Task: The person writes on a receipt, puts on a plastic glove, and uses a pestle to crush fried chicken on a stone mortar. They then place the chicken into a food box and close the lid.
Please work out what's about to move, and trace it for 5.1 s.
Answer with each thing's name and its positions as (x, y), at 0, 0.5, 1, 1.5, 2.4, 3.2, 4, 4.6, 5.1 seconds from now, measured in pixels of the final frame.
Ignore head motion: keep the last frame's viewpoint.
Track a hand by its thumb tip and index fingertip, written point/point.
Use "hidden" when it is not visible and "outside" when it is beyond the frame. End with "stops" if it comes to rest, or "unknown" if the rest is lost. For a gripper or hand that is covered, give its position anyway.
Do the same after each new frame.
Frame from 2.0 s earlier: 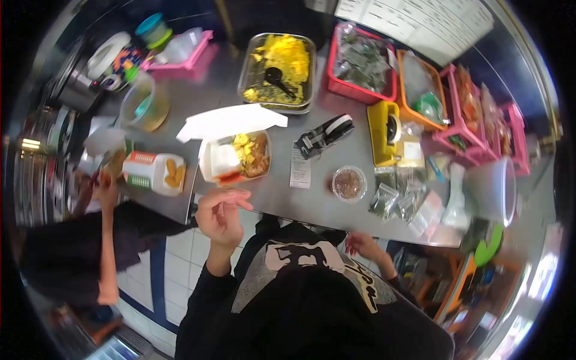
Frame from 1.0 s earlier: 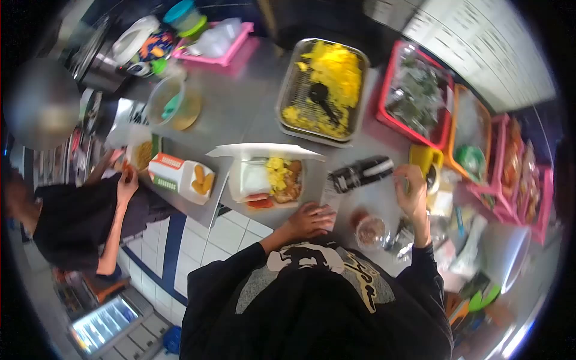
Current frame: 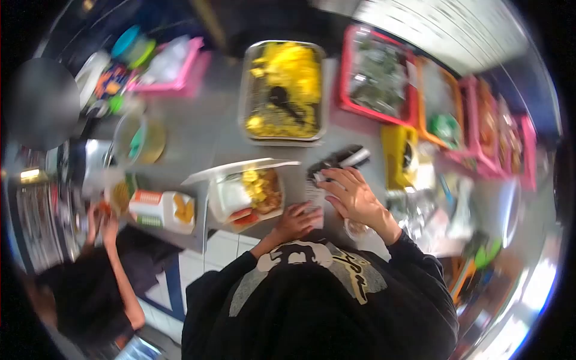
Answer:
dark pen: hidden hidden hidden hidden hidden hidden (329, 223) (332, 211) (325, 216)
left hand: (311, 228)/(320, 217) (311, 253)/(324, 250) (390, 267)/(404, 258) (410, 227)/(412, 219) outside (377, 334)/(379, 334) (311, 214)/(310, 196) stops
right hand: (333, 199)/(325, 184) (367, 291)/(364, 287) (296, 298)/(295, 297) (352, 298)/(351, 297) (404, 199)/(401, 196) (413, 199)/(410, 186) (321, 217)/(323, 213) (320, 206)/(322, 205) (316, 209)/(318, 209)

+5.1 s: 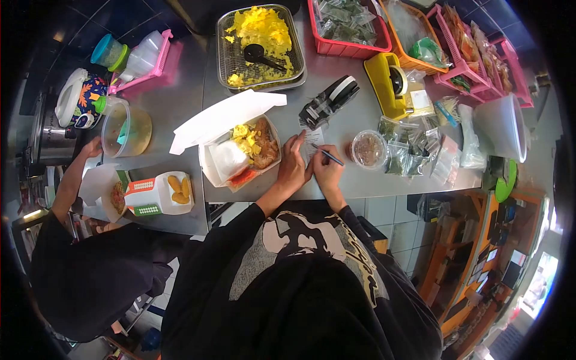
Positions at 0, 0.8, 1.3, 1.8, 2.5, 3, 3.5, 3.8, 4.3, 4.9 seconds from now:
dark pen: (328, 156) (325, 159) (333, 161) (338, 162) (336, 169) (342, 178) (338, 176) (340, 173) (335, 182) (336, 173)
left hand: (313, 159)/(302, 134) (312, 160)/(302, 133) (312, 161)/(302, 136) (313, 161)/(304, 137) (313, 167)/(307, 148) (314, 169)/(308, 148) (314, 174)/(310, 147) (314, 174)/(310, 147) (315, 176)/(310, 148) (316, 177)/(323, 157)
right hand: (317, 151)/(320, 151) (315, 153)/(318, 153) (319, 153)/(322, 155) (320, 156)/(323, 157) (326, 165)/(331, 160) (336, 167)/(340, 161) (327, 172)/(330, 168) (329, 170)/(332, 169) (326, 177)/(329, 176) (359, 185)/(355, 171)

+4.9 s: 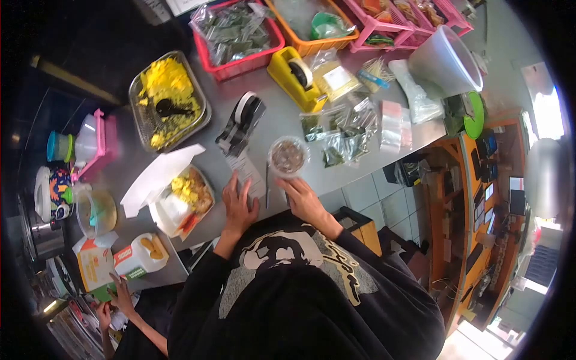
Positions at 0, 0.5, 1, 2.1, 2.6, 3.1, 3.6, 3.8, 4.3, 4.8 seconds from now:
left hand: (254, 199)/(249, 180) (260, 196)/(251, 185) (259, 197)/(251, 189) (259, 230)/(248, 219) (220, 351)/(212, 348) (279, 359)/(279, 358) outside outside outside outside
right hand: (294, 193)/(282, 182) (383, 49)/(379, 44) (375, 37)/(379, 33) (177, 188)/(175, 179) outside outside outside outside outside outside

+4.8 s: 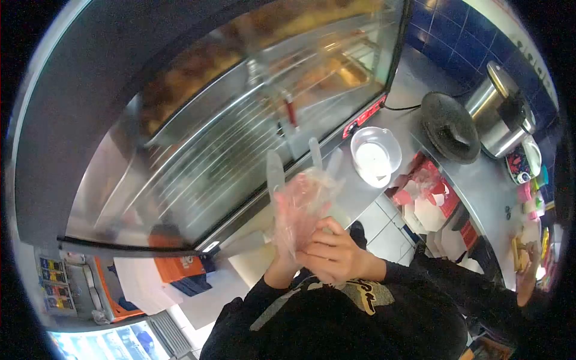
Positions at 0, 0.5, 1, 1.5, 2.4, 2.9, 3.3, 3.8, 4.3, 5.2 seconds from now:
fried chicken piece: hidden hidden hidden (350, 68) (348, 79) (349, 79) (402, 97) (450, 127) stops
stone pestle: (455, 136) (455, 136) (455, 136) (453, 133) (450, 141) (453, 136) (456, 136) (478, 144) (460, 129) (459, 100)
sliding glass warmer door: (333, 72) (323, 68) (234, 126) (188, 149) stops
left hand: (269, 200)/(294, 169) (377, 101)/(341, 85) (432, 110)/(418, 93) (365, 90)/(355, 94) (360, 94)/(324, 81) (353, 93)/(357, 71) (411, 117)/(420, 108) (454, 143)/(460, 134) (439, 123)/(431, 111) (440, 122)/(436, 110)
right hand: (310, 261)/(300, 253) (400, 91)/(395, 74) (356, 113)/(347, 96) (460, 132)/(460, 120) (458, 144)/(458, 133) (462, 128)/(462, 128) (459, 133)/(463, 131) (482, 140)/(484, 140) (468, 121)/(469, 118) (462, 99)/(463, 97)

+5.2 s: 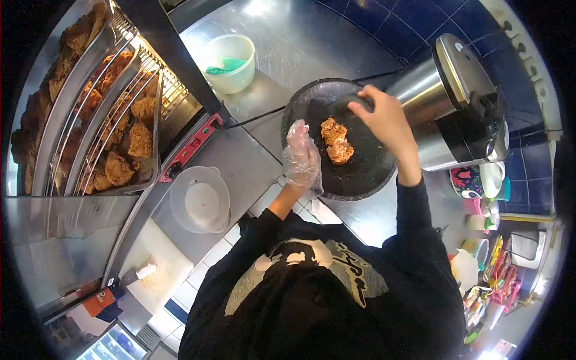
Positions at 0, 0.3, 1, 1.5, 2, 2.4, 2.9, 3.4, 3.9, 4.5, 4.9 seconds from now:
fried chicken piece: (337, 141) (337, 141) (337, 141) (337, 141) (341, 155) (323, 129) (457, 274) (448, 282) stops
stone pestle: (353, 103) (356, 118) (352, 113) (350, 154) (404, 158) (375, 149) (362, 161) stops
sliding glass warmer door: (61, 234) (61, 234) (61, 234) (61, 234) (61, 234) (61, 234) (61, 234) (61, 234) (61, 234) (61, 234) (79, 216)
left hand: (309, 143)/(301, 124) (314, 142)/(300, 123) (340, 162)/(315, 124) (334, 169)/(315, 120) (344, 165)/(351, 146) (340, 130)/(338, 113) (464, 289)/(469, 279) (439, 312)/(435, 306) (216, 344)/(224, 322) (148, 328)/(147, 310) (130, 299)/(135, 287)
right hand: (350, 108)/(359, 101) (350, 119)/(359, 113) (353, 114)/(363, 110) (354, 154)/(363, 148) (402, 166)/(412, 162) (368, 164)/(382, 151) (408, 304)/(416, 298) (422, 310)/(427, 305) (241, 297)/(244, 298) (150, 274)/(140, 265) (93, 262)/(76, 259)

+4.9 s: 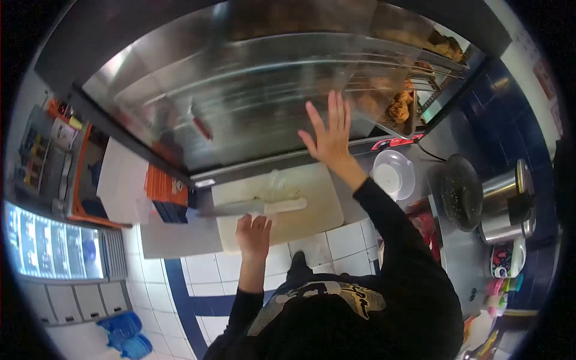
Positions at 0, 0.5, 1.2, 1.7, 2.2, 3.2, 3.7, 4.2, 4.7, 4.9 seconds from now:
paper food box with noodles: (467, 333) (467, 333) (467, 333) (464, 339) outside hidden hidden hidden hidden hidden
sliding glass warmer door: (301, 94) (393, 83) hidden hidden hidden hidden hidden hidden hidden hidden
left hand: (241, 215)/(250, 208) (245, 187)/(221, 164) (447, 307)/(454, 302) (466, 332)/(469, 324) outside unknown
right hand: (299, 137)/(304, 111) (394, 108)/(401, 91) outside outside outside outside outside unknown

